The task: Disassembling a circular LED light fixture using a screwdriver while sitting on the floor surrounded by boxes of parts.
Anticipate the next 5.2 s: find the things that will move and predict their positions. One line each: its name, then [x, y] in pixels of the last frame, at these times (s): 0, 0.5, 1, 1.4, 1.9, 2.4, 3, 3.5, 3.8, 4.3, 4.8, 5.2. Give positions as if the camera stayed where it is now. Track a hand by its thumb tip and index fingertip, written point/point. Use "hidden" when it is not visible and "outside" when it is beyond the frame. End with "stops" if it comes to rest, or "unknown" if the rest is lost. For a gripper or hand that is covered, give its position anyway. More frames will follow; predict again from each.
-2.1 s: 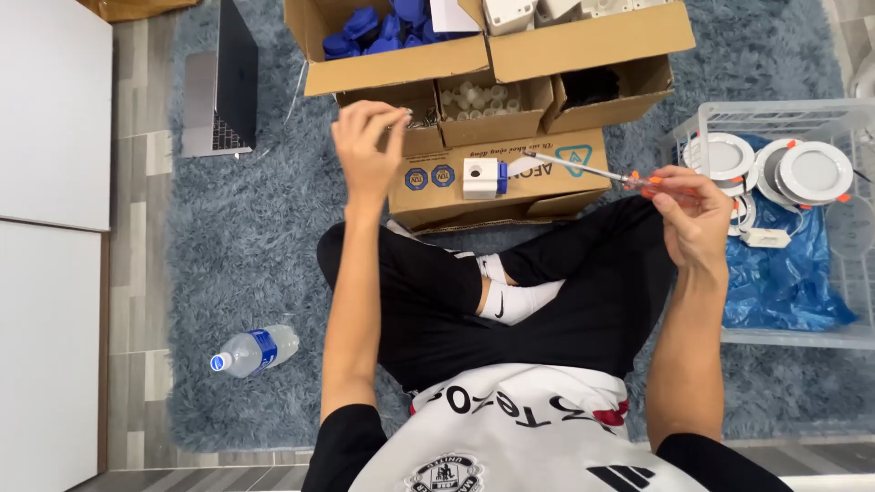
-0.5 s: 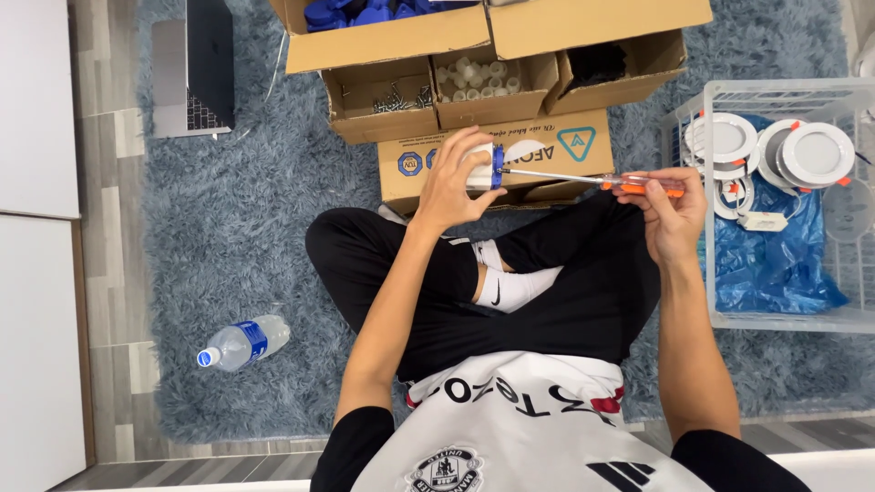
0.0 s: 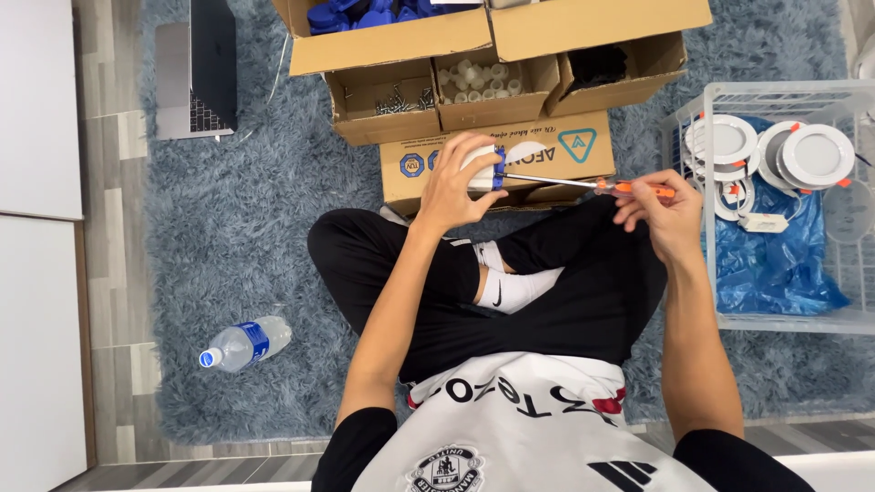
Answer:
right hand: [637, 181]/[635, 181] [622, 199]/[638, 185] [629, 188]/[635, 171] [647, 171]/[624, 179] [624, 194]/[633, 176] [623, 191]/[628, 181] [625, 189]/[630, 179] [641, 179]/[623, 186] [626, 196]/[631, 181] [636, 182]/[625, 179] [631, 188]/[628, 173] [626, 197]/[632, 177]

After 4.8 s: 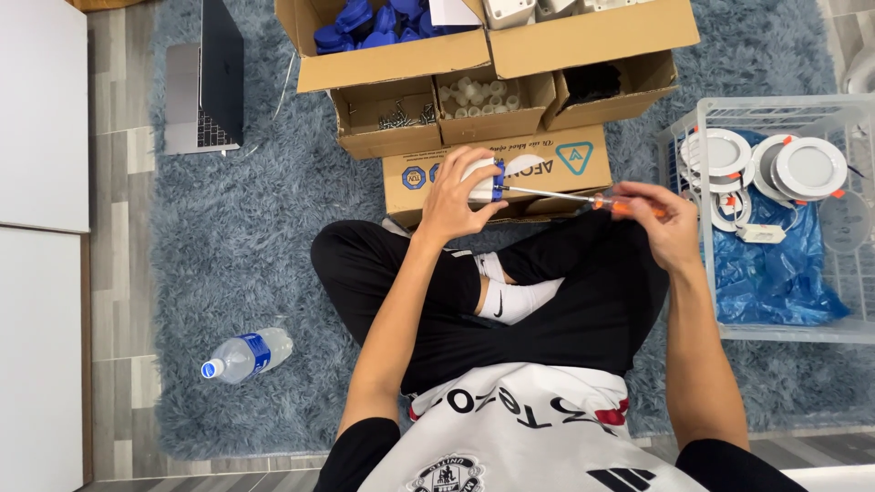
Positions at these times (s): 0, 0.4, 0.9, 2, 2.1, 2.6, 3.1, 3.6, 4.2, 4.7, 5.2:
orange-handled screwdriver: [593, 201] [593, 201] [593, 202] [604, 190] [606, 188] [608, 185] [610, 188] [607, 189] [597, 190] stops
left hand: [508, 203]/[502, 172] [508, 203]/[501, 171] [500, 189]/[500, 172] [490, 167]/[494, 167] [467, 146]/[473, 146] [435, 122]/[423, 126] [500, 189]/[486, 157] [505, 195]/[491, 163] [503, 191]/[491, 173] [501, 190]/[503, 168] [500, 190]/[507, 168]
right hand: [627, 198]/[624, 184] [622, 208]/[628, 188] [625, 198]/[623, 187] [633, 204]/[644, 191] [634, 203]/[646, 191] [642, 205]/[648, 191] [664, 189]/[665, 183] [661, 188]/[661, 184] [651, 187]/[650, 180] [645, 181]/[638, 180] [623, 200]/[628, 185]

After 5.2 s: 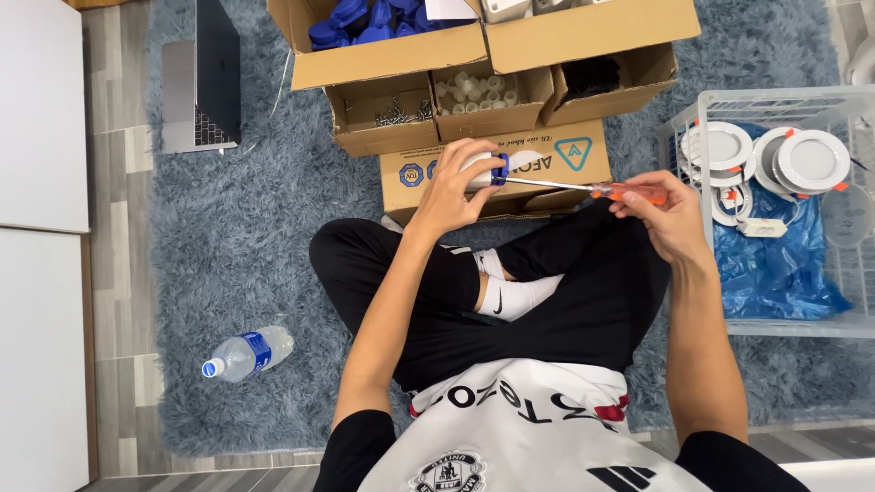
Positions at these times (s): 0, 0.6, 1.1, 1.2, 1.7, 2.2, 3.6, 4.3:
right hand: [626, 196]/[630, 180] [634, 178]/[623, 179] [620, 188]/[619, 174] [637, 171]/[617, 181] [622, 196]/[634, 169] stops

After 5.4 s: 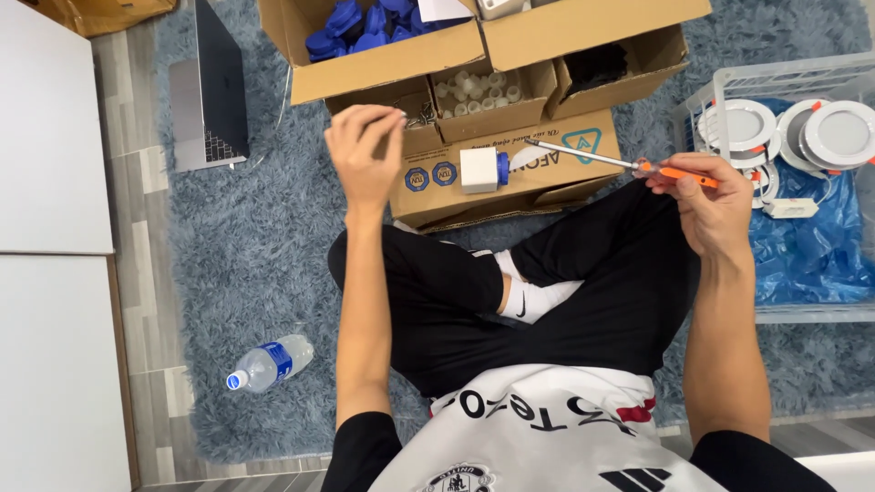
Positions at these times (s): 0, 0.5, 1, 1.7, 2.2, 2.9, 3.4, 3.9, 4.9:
orange-handled screwdriver: [632, 165] [630, 171] [626, 177] [609, 178] [608, 176] [606, 176] [603, 178] [597, 183] [603, 178]
left hand: [399, 117]/[400, 115] [461, 153]/[456, 149] [513, 187]/[497, 149] [511, 183]/[503, 165] [511, 183]/[511, 163] [507, 182]/[514, 162] stops
right hand: [679, 177]/[674, 164] [679, 188]/[677, 174] [688, 183]/[684, 174] [666, 176]/[661, 171] [661, 172]/[656, 168] [658, 165]/[648, 166] [638, 186]/[642, 167] [647, 161]/[630, 176] [632, 173]/[634, 161]

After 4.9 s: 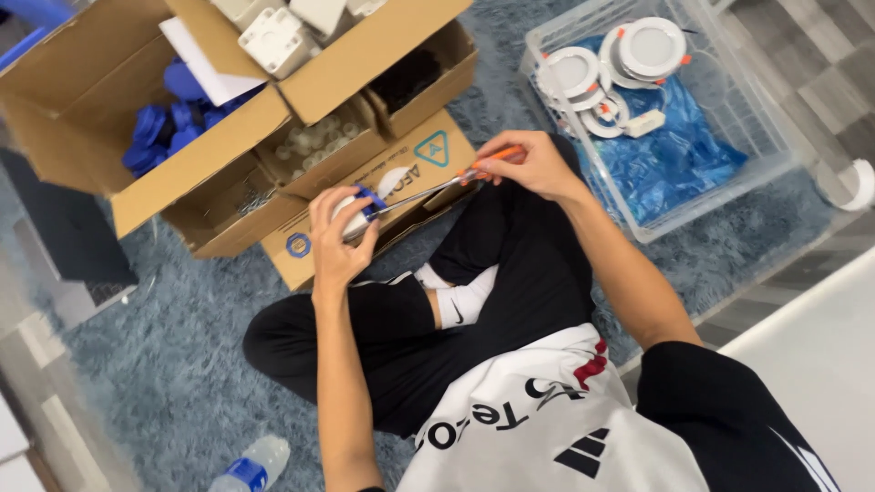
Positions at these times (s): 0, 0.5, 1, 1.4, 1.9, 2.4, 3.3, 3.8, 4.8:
orange-handled screwdriver: [458, 179] [457, 180] [455, 178] [457, 178] [456, 178] [455, 180] [472, 165] [465, 149] [405, 171]
blue socket cap with black core: [372, 204] [367, 201] [368, 203] [366, 204] [364, 205] [363, 206] [356, 210] stops
left hand: [377, 219]/[373, 199] [375, 219]/[371, 201] [374, 220]/[370, 204] [368, 220]/[366, 206] [366, 221]/[365, 209] [366, 221]/[364, 208] [365, 211]/[362, 209] [258, 201]/[254, 197] [384, 229]/[355, 186]
right hand: [480, 165]/[477, 153] [487, 143]/[480, 154] [481, 176]/[477, 152] [489, 172]/[483, 148] [484, 165]/[480, 154] [480, 154]/[475, 155] [508, 160]/[510, 148] [495, 146]/[494, 127] [434, 173]/[433, 152]

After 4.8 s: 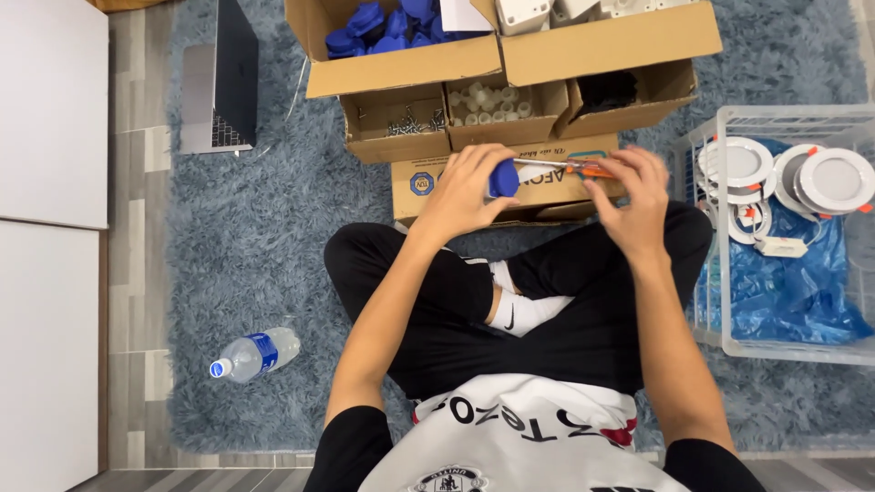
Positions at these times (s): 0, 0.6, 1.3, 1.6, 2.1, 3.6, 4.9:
orange-handled screwdriver: [567, 165] [565, 163] [565, 163] [565, 163] [565, 163] [543, 250] [539, 266]
blue socket cap with black core: [505, 178] [487, 181] [500, 209] [439, 196] [438, 212] [456, 244] [445, 245]
left hand: [514, 205]/[515, 155] [508, 207]/[499, 165] [517, 236]/[504, 199] [458, 217]/[428, 185] [417, 218]/[427, 186] [436, 228]/[466, 226] [438, 226]/[459, 231]
right hand: [585, 180]/[600, 161] [527, 190]/[525, 173] [531, 197]/[524, 193] [633, 137]/[627, 135] [577, 148]/[577, 139] [547, 248]/[519, 247] [540, 260]/[510, 258]

